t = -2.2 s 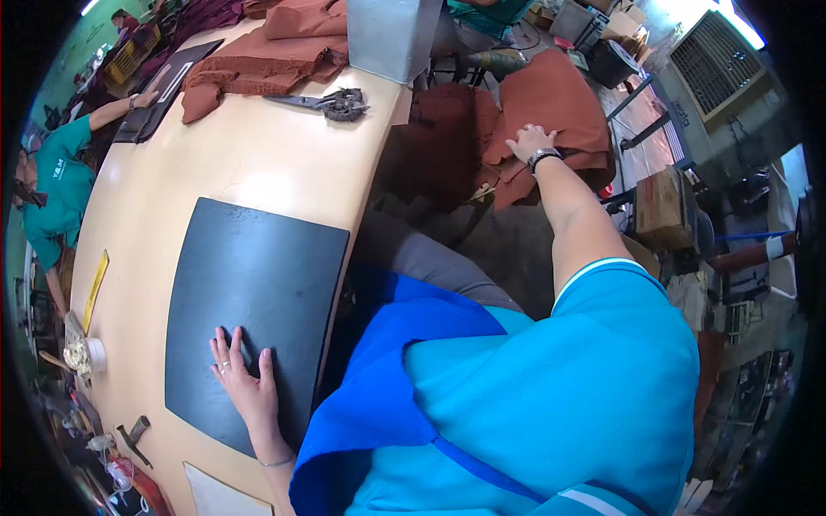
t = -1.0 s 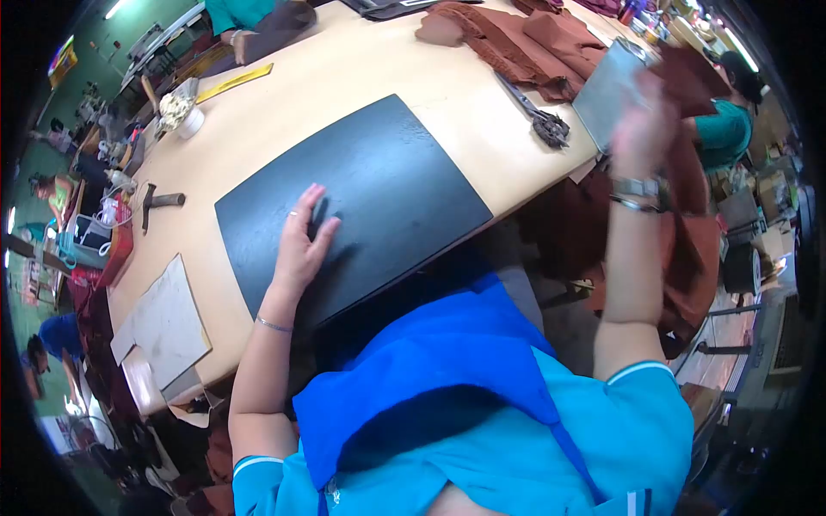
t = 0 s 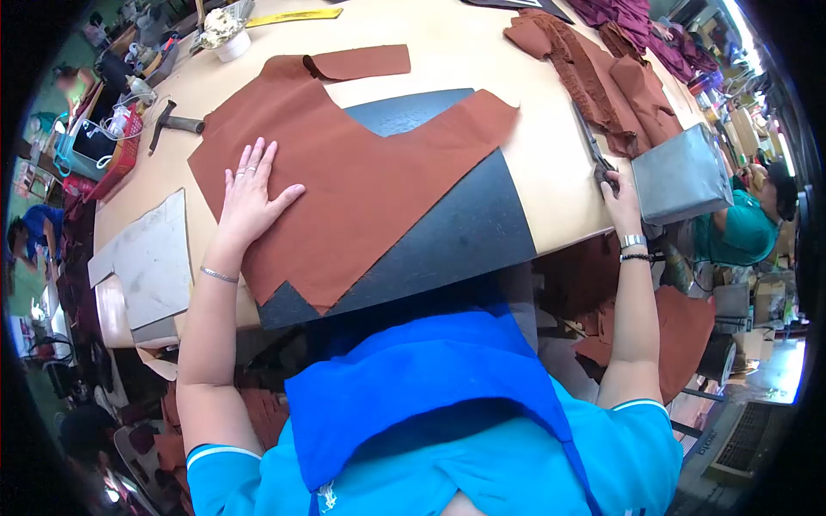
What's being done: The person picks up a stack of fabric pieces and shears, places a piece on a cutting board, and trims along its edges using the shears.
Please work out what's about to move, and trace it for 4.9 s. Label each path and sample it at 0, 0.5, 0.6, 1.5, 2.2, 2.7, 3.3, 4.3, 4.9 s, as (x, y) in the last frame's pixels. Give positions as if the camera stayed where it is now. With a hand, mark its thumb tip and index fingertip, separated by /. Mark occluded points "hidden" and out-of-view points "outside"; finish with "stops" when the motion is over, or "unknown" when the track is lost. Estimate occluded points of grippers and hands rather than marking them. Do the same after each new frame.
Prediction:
rust-brown fabric piece: (329, 181) (345, 193) (343, 186) (324, 188) hidden hidden hidden (365, 186) (362, 193)
large shears with cloth-wrapped handles: (596, 152) (597, 157) (597, 159) (581, 212) (506, 266) (502, 268) (503, 271) (504, 279) (504, 271)
left hand: (300, 190)/(271, 144) (322, 196)/(302, 144) (323, 188)/(298, 140) (394, 206)/(367, 143) unknown
right hand: (604, 182)/(609, 175) (609, 176)/(622, 166) (605, 182)/(619, 169) (600, 231)/(585, 243) (535, 285)/(514, 300) (513, 286)/(504, 298) (507, 303)/(507, 310) (503, 309)/(504, 314) (506, 294)/(503, 303)

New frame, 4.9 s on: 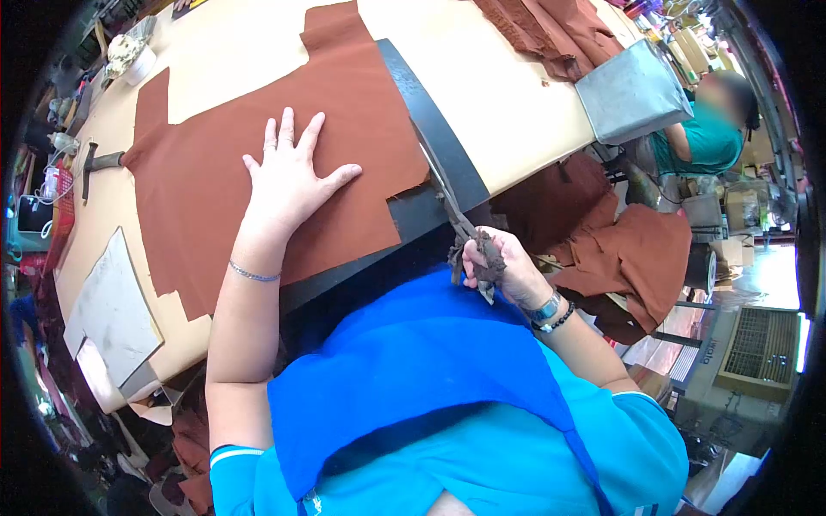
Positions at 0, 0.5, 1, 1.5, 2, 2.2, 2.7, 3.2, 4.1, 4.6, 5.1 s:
rust-brown fabric piece: (286, 174) (284, 182) (285, 175) (292, 189) (300, 203) (300, 207) (300, 216) (293, 213) (280, 208) (278, 206) (264, 257)
large shears with cloth-wrapped handles: (458, 219) (456, 208) (453, 192) (455, 197) (454, 199) (455, 205) (452, 202) (454, 193) (497, 175) (453, 190) (428, 180)
right hand: (465, 244)/(465, 254) (465, 239)/(463, 248) (463, 222)/(459, 234) (462, 229)/(455, 234) (460, 227)/(459, 237) (460, 234)/(454, 241) (459, 229)/(450, 234) (459, 221)/(452, 230) (510, 195)/(489, 208) (482, 207)/(458, 239) (448, 197)/(437, 223)

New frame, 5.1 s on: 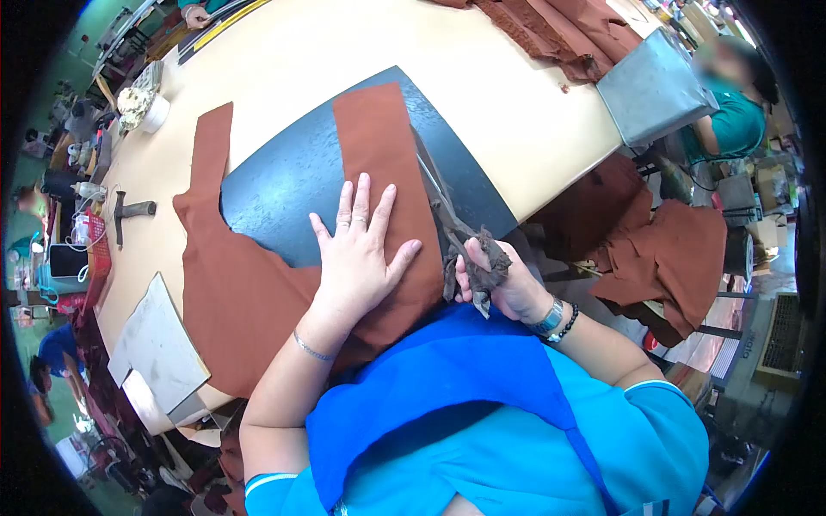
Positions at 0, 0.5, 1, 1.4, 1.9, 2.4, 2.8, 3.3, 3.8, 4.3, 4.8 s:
rust-brown fabric piece: (299, 307) (293, 311) (292, 311) (291, 310) (289, 311) (287, 313) (286, 313) (283, 316) (281, 318) hidden hidden
large shears with cloth-wrapped handles: (450, 223) (440, 222) (434, 208) (423, 190) (419, 168) (416, 156) (418, 156) (421, 164) (419, 160) stops
right hand: (471, 241)/(462, 265) (452, 252)/(446, 259) (443, 234)/(439, 243) (433, 208)/(433, 226) (428, 182)/(432, 206) (427, 166)/(433, 190) (438, 161)/(436, 194) (426, 160)/(431, 191) stops

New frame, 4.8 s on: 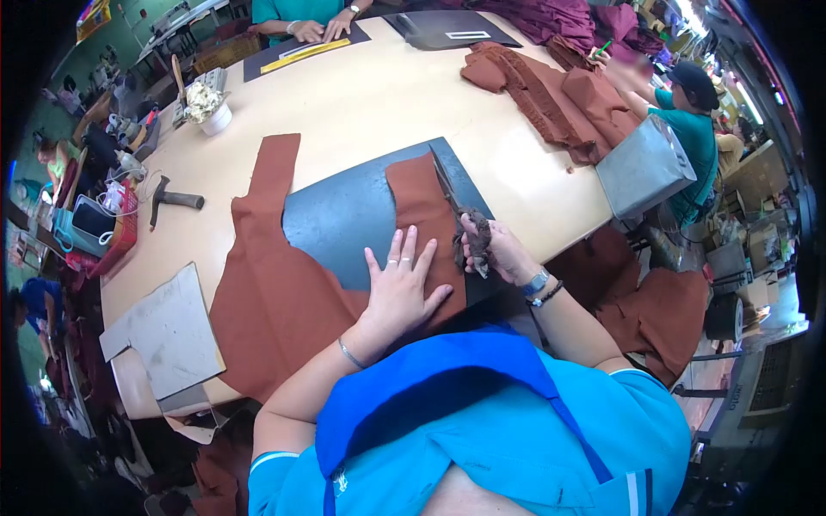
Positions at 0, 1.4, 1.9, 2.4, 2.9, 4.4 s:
rust-brown fabric piece: hidden hidden (327, 280) (360, 273) (368, 254) (286, 201)
large shears with cloth-wrapped handles: (458, 213) (453, 210) (493, 199) (505, 198) (530, 206) (519, 273)
right hand: (467, 217)/(468, 239) (462, 218)/(467, 235) (489, 224)/(484, 228) (501, 219)/(494, 221) (525, 227)/(519, 229) (562, 276)/(554, 284)

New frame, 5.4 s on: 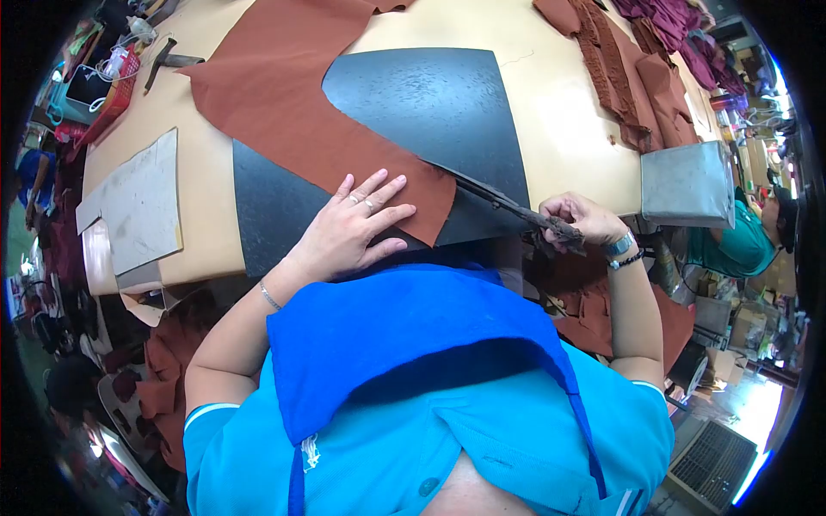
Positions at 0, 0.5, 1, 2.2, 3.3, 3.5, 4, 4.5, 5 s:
rust-brown fabric piece: (271, 75) (272, 76) (275, 80) (285, 60) hidden hidden (283, 75) (282, 76) (285, 81)
large shears with cloth-wrapped handles: (510, 206) (512, 207) (508, 203) (492, 194) (478, 189) (469, 186) (475, 186) (459, 177) (454, 176)
left hand: (400, 247)/(409, 209) (376, 192)/(351, 133) (377, 196)/(349, 134) (384, 202)/(344, 135) unknown
right hand: (545, 236)/(551, 236) (546, 235)/(551, 235) (538, 231)/(546, 231) (523, 227)/(532, 222) (507, 217)/(521, 216) (501, 216)/(515, 215) (504, 214)/(519, 213) (493, 204)/(501, 208) (486, 203)/(498, 202)

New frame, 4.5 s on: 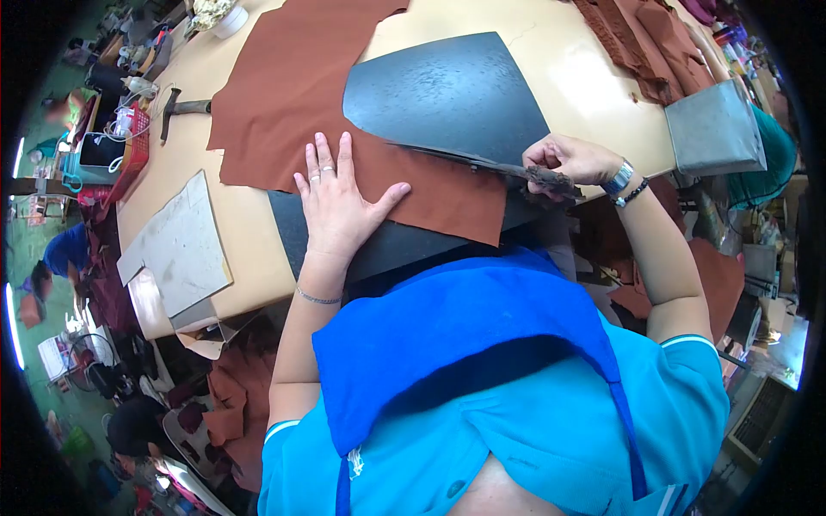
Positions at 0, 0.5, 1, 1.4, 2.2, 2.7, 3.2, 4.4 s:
rust-brown fabric piece: (294, 101) (300, 105) (304, 108) (301, 110) (305, 120) (308, 126) hidden (328, 136)
large shears with cloth-wrapped handles: (493, 165) (487, 166) (484, 169) (483, 171) (478, 181) (484, 202) (481, 213) (480, 219)
left hand: (402, 187)/(342, 135) (409, 196)/(340, 142) (414, 201)/(346, 147) (373, 185)/(328, 126) unknown
right hand: (532, 187)/(540, 188) (524, 187)/(536, 184) (521, 191)/(532, 192) (518, 191)/(526, 194) (514, 205)/(523, 207) (513, 226)/(518, 232) (510, 245)/(518, 247) (500, 250)/(504, 254)

